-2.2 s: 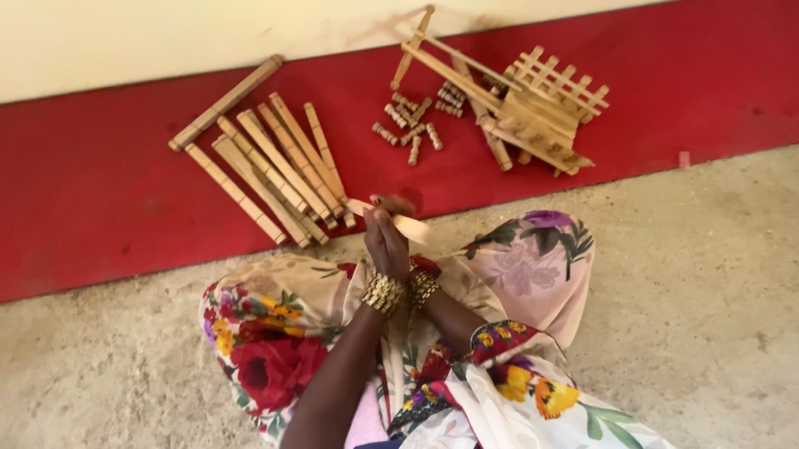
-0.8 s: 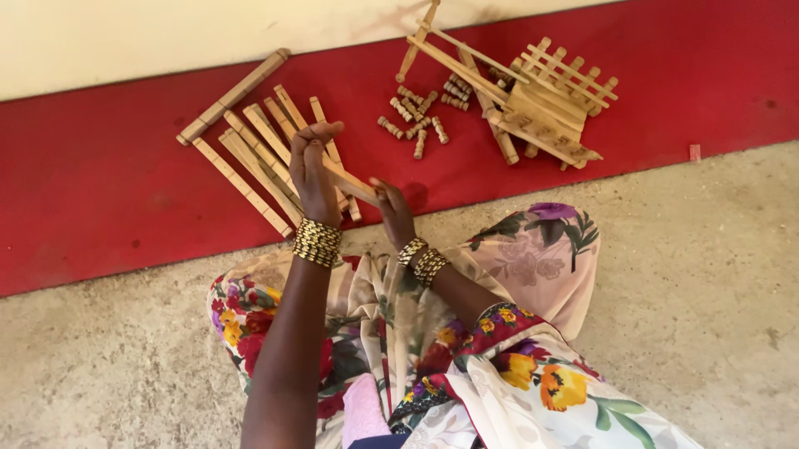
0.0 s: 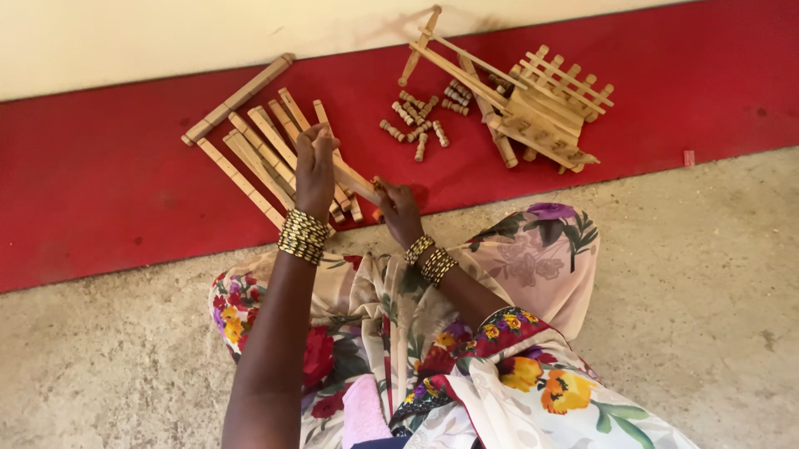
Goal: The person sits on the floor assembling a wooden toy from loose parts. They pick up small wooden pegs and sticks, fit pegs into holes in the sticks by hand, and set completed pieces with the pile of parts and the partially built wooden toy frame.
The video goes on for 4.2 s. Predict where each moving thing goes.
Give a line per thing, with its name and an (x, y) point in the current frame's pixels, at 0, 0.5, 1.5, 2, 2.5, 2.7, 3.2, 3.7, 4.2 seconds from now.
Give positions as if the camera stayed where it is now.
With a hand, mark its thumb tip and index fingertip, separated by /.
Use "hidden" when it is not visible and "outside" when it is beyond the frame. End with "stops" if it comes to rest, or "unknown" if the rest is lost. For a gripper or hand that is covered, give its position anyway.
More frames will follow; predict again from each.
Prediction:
grooved wooden stick: (352, 180) (358, 181) (381, 178) (366, 179) (352, 179) (377, 189) (359, 189) (371, 174) (372, 179)
small red-orange sandpaper scrap: (378, 212) (371, 179) (394, 173) hidden hidden hidden hidden hidden hidden
left hand: (325, 131)/(330, 126) (328, 138)/(340, 130) (356, 130)/(361, 127) (320, 130)/(329, 121) (314, 125)/(320, 108) (326, 129)/(335, 118) (329, 137)/(343, 136) (330, 125)/(348, 125) (334, 130)/(340, 115)
right hand: (376, 189)/(371, 171) (374, 180)/(366, 169) (388, 184)/(393, 162) (362, 173)/(358, 146) (370, 195)/(372, 160) (342, 192)/(339, 149) (374, 200)/(374, 177) (375, 182)/(379, 157) (387, 187)/(387, 158)

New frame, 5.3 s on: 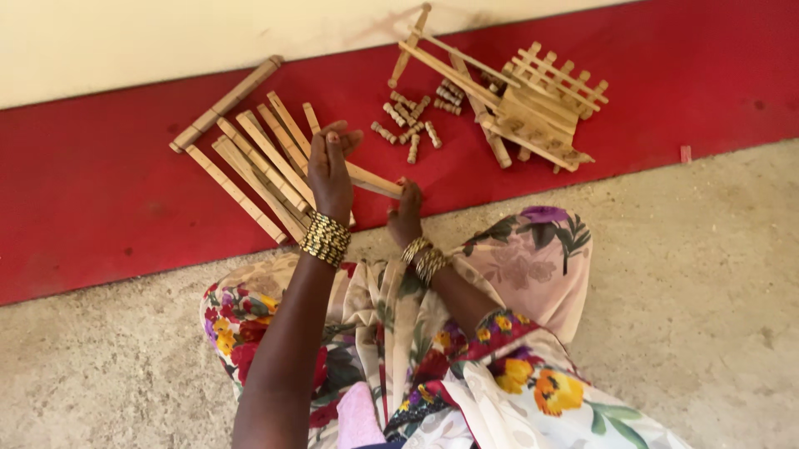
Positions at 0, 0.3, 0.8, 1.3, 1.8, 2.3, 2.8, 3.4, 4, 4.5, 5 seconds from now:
grooved wooden stick: (366, 180) (394, 196) (362, 177) (391, 191) (357, 199) (393, 195) (368, 195) (362, 176) (364, 187) stops
left hand: (331, 134)/(346, 129) (343, 160)/(340, 127) (315, 142)/(325, 138) (335, 139)/(324, 121) (292, 153)/(302, 144) (360, 148)/(357, 127) (352, 146)/(347, 126) (326, 142)/(334, 130) (331, 134)/(348, 128) (336, 139)/(344, 127) (334, 140)/(344, 129)
right hand: (386, 195)/(400, 158) (342, 195)/(347, 162) (395, 182)/(394, 161) (343, 201)/(351, 167) (373, 190)/(375, 176) (343, 207)/(347, 176) (380, 205)/(388, 166) (360, 182)/(369, 164) (382, 179)/(370, 163) (389, 167)/(381, 169) (383, 168)/(383, 153)

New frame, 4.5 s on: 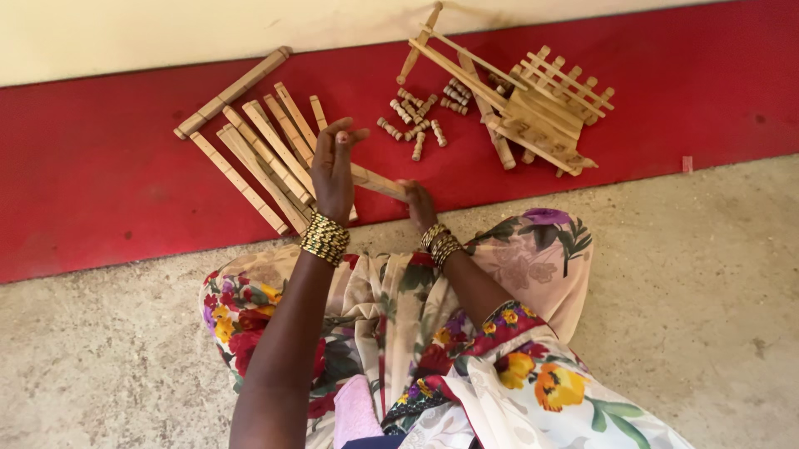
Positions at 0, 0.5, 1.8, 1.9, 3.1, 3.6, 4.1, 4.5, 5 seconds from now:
small red-orange sandpaper scrap: hidden (388, 179) hidden hidden hidden (412, 191) stops
left hand: (343, 132)/(352, 121) (340, 133)/(351, 123) (357, 136)/(369, 125) (356, 136)/(365, 124) (355, 147)/(369, 135) (338, 145)/(349, 133) (363, 142)/(373, 133) (333, 143)/(343, 132) (349, 142)/(357, 127)
right hand: (394, 163)/(385, 165) (388, 164)/(389, 149) (376, 177)/(374, 165) (376, 172)/(376, 162) (377, 174)/(395, 140) (415, 178)/(406, 169) (384, 181)/(380, 160) (408, 189)/(409, 175) (363, 193)/(361, 166)

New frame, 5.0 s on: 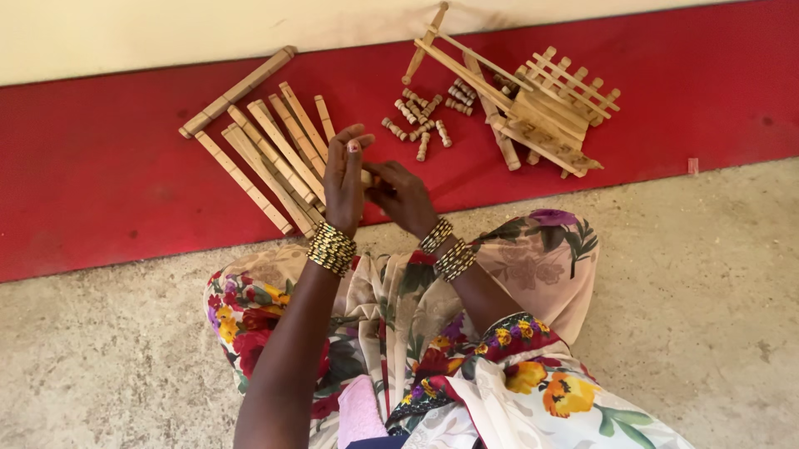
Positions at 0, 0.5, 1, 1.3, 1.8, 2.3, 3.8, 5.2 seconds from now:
grooved wooden stick: (367, 178) (373, 184) (373, 193) (368, 189) (373, 188) (381, 191) (383, 181) (386, 180)
small red-orange sandpaper scrap: (416, 197) (413, 194) (411, 192) (387, 198) (388, 191) (412, 190) hidden hidden
left hand: (354, 143)/(362, 128) (341, 150)/(347, 155) (331, 155)/(352, 156) (330, 154)/(354, 155) (335, 152)/(357, 153) (348, 155)/(367, 154) (363, 157)/(373, 146) (360, 152)/(383, 171)
right hand: (367, 193)/(365, 166) (375, 192)/(374, 169) (410, 178)/(402, 172) (392, 182)/(385, 181) (391, 190)/(378, 177) (405, 191)/(397, 175) (392, 193)/(394, 168) (374, 192)/(393, 159)

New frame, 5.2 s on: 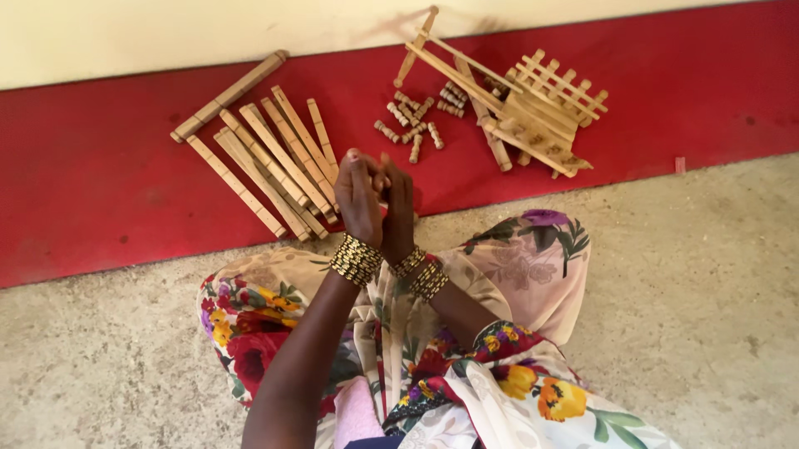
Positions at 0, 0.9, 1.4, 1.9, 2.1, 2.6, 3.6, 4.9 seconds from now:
grooved wooden stick: (380, 182) (367, 154) (378, 174) (366, 167) (366, 174) (373, 155) (358, 169) (355, 176)
left hand: (353, 155)/(376, 173) (363, 156)/(361, 139) (359, 150)/(358, 152) (352, 151)/(353, 136) (338, 151)/(331, 136) (373, 152)/(364, 137) (333, 154)/(332, 137) (340, 176)/(319, 149)
right hand: (368, 194)/(386, 161) (377, 160)/(373, 130) (391, 181)/(385, 171) (378, 167)/(370, 141) (386, 182)/(378, 164) (378, 160)/(372, 140) (373, 165)/(367, 156) (362, 165)/(358, 160)

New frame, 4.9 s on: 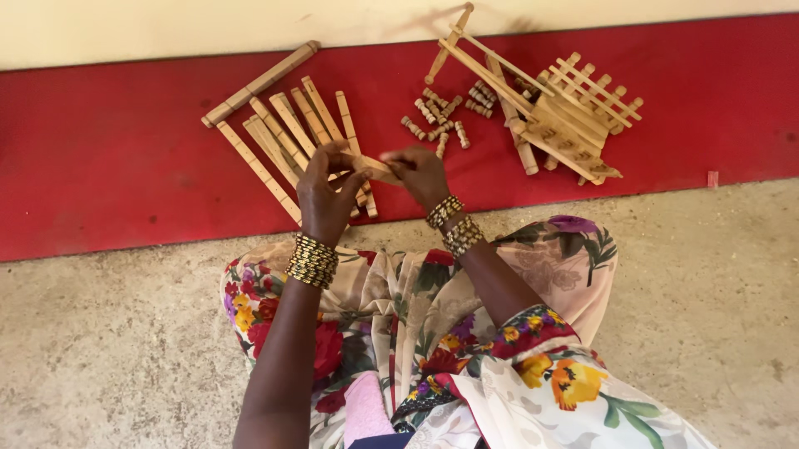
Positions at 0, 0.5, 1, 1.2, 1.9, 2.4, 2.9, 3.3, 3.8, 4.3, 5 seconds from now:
grooved wooden stick: (380, 171) (380, 171) (377, 172) (372, 177) (380, 185) (380, 182) (378, 184) (377, 171) (426, 134) (411, 164) (410, 181)
small red-orange sandpaper scrap: hidden (376, 160) (383, 164) (408, 179) (426, 187) (353, 161) (419, 188) (415, 171) (408, 141) (448, 170) (394, 165)
left hand: (365, 170)/(346, 142) (387, 173)/(349, 139) (358, 168)/(344, 153) (334, 165)/(324, 152) (336, 178)/(330, 163) (349, 175)/(340, 158) (339, 174)/(337, 154) (360, 161)/(355, 138) (409, 178)/(399, 162) (353, 180)/(347, 171) (402, 169)/(393, 151)
right hand: (387, 160)/(383, 155) (381, 149)/(381, 144) (397, 170)/(392, 161) (407, 174)/(404, 167) (427, 180)/(417, 177) (368, 181)/(364, 160) (423, 185)/(416, 180) (381, 177)/(376, 148) (416, 158)/(415, 144) (448, 157)/(440, 159) (404, 151)/(398, 144)

